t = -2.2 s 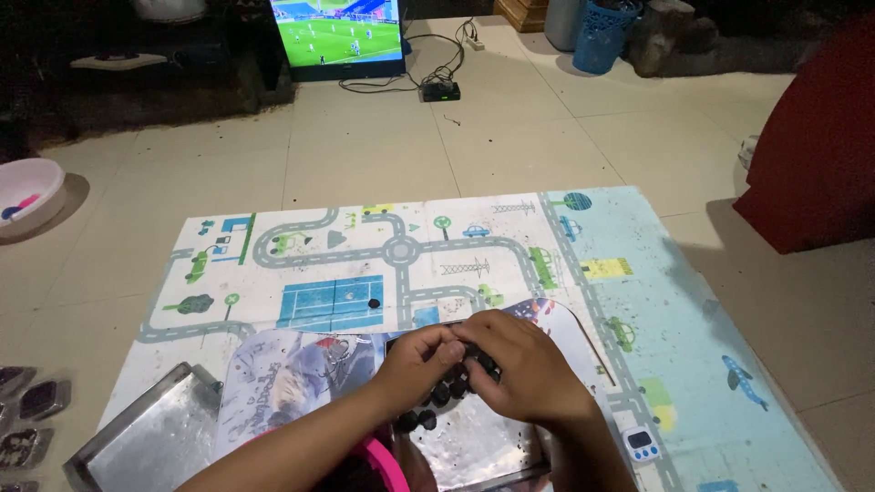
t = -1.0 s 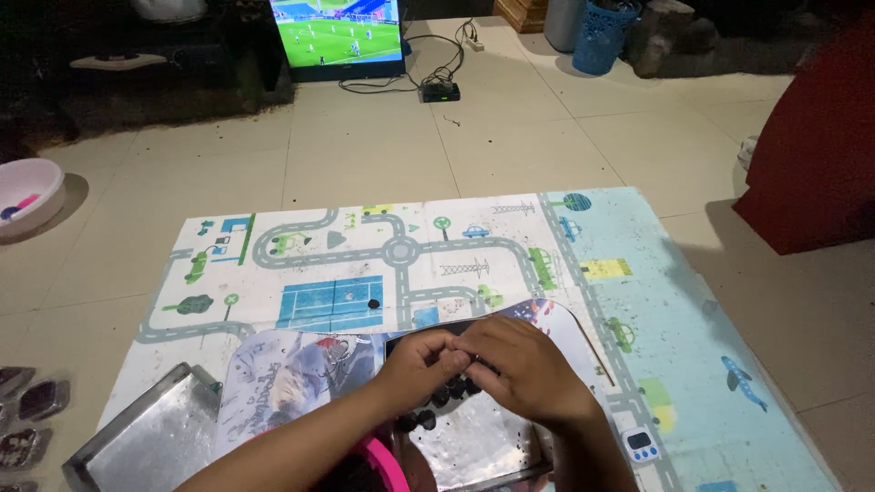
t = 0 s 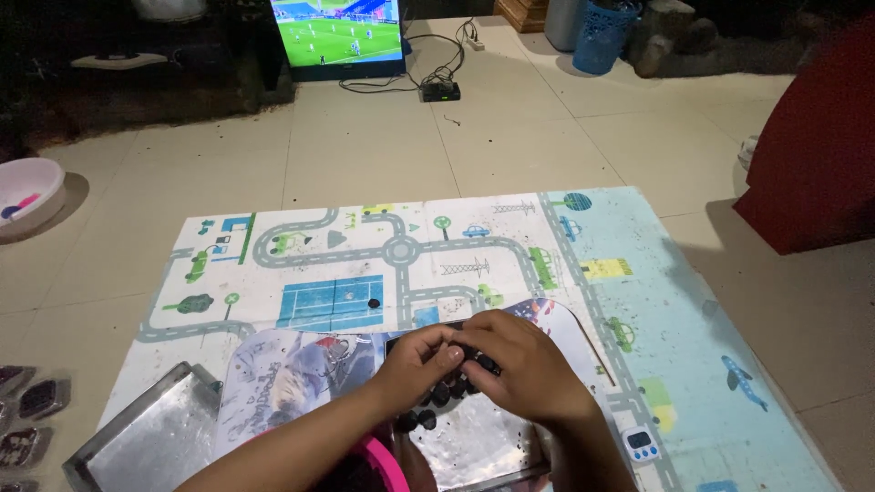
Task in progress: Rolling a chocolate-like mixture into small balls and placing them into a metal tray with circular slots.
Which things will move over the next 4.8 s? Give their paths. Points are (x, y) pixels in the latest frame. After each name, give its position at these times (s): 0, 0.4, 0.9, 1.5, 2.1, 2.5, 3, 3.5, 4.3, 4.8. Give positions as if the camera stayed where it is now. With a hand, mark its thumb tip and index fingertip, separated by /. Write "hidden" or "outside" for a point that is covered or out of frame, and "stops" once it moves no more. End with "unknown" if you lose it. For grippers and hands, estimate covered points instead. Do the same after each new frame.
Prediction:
right hand: (466, 366)/(454, 337) (466, 365)/(452, 337) (466, 361)/(456, 337) (462, 363)/(455, 337) (470, 360)/(462, 334) (470, 362)/(462, 331) (470, 363)/(463, 332) (473, 362)/(465, 332) (476, 364)/(476, 344) (478, 359)/(469, 328)

